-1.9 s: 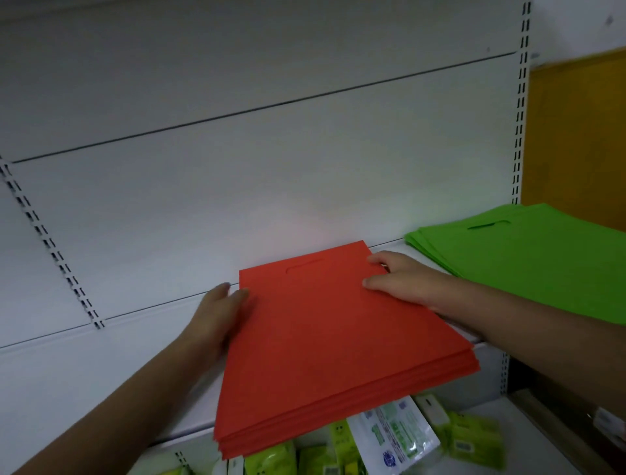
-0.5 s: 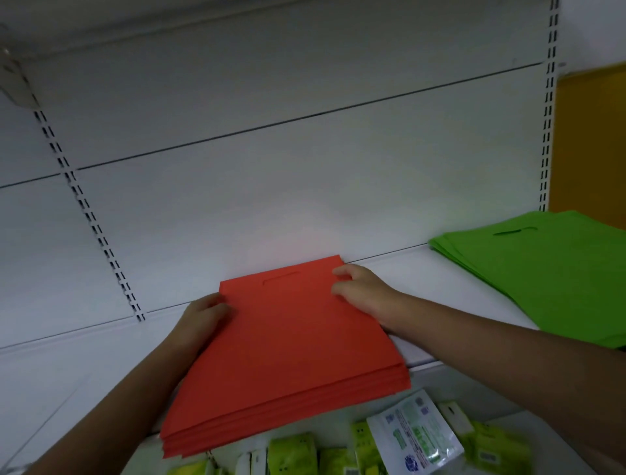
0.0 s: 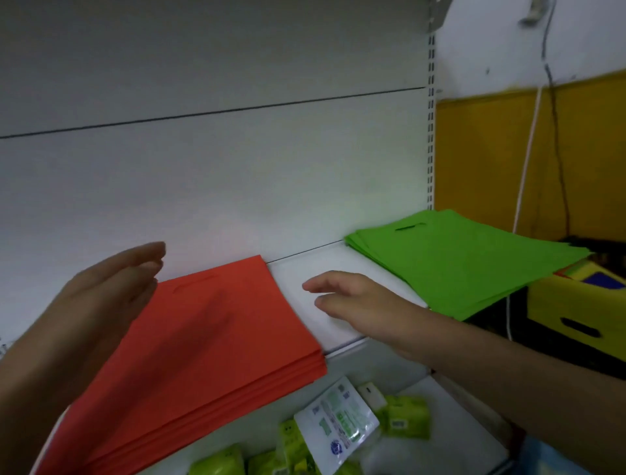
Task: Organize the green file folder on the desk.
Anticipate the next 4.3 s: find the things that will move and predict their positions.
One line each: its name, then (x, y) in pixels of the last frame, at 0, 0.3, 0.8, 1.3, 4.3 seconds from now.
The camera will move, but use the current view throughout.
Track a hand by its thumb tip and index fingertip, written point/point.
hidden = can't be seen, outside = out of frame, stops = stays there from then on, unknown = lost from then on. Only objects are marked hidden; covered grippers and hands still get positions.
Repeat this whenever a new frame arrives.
stack of green flat bags: (460, 257) (460, 257) (460, 257) (429, 266) (430, 269)
right hand: (317, 298)/(301, 284) (373, 281)/(357, 271) (464, 215)/(456, 200) (454, 238)/(442, 223) (450, 228)/(438, 225)

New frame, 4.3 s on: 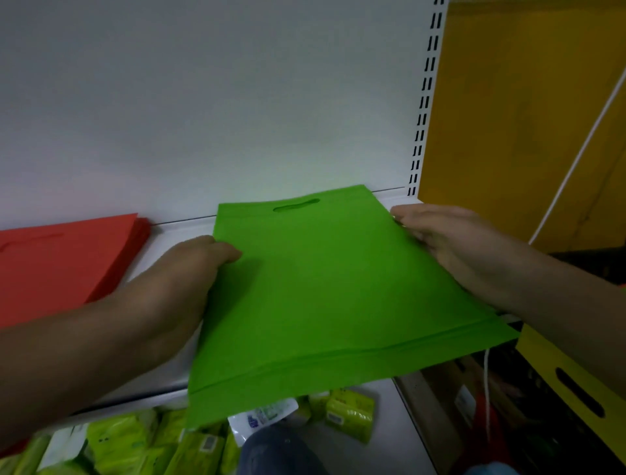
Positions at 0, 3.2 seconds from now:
stack of green flat bags: (328, 289) (314, 278)
left hand: (234, 248)/(244, 245) (343, 369)/(324, 317)
right hand: (395, 223)/(380, 214) (391, 346)/(370, 299)

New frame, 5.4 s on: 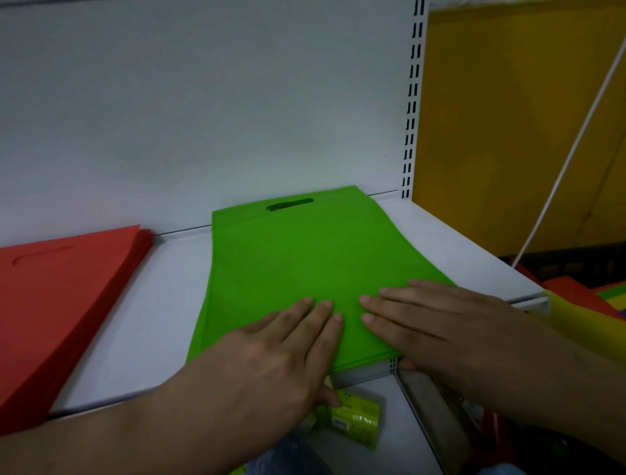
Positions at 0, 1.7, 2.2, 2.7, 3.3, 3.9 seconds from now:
stack of green flat bags: (308, 274) (315, 288) (319, 300) (320, 304) stops
right hand: (390, 344)/(364, 313) (439, 211)/(407, 224) (406, 225)/(391, 226) (368, 223)/(368, 207) (360, 214)/(360, 215) (362, 213)/(359, 218)

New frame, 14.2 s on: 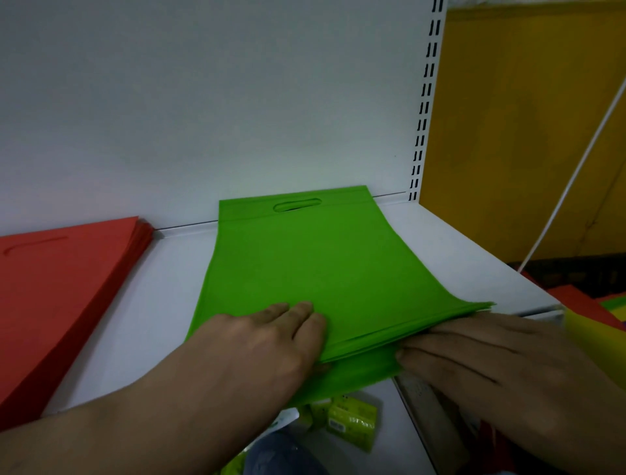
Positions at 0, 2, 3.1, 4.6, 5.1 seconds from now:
stack of green flat bags: hidden (312, 298) (328, 297) (328, 308) (316, 318)

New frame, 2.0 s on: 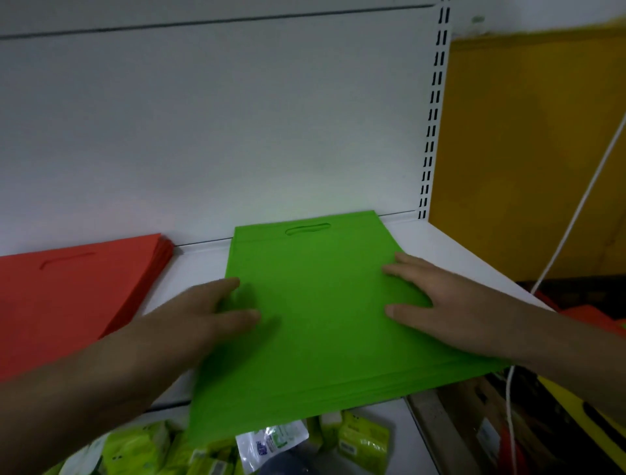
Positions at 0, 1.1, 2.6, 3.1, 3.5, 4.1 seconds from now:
stack of green flat bags: (323, 313) (338, 313) (338, 324) (327, 334) (315, 315) (299, 301)
left hand: (266, 323)/(259, 285) (385, 395)/(365, 341) (370, 406)/(386, 353) (409, 408)/(416, 367) (360, 383)/(372, 351) (342, 404)/(372, 343)
right hand: (379, 304)/(373, 256) (349, 211)/(362, 201) (308, 206)/(322, 229) (321, 213)/(336, 230) (320, 216)/(336, 230) (332, 208)/(345, 221)

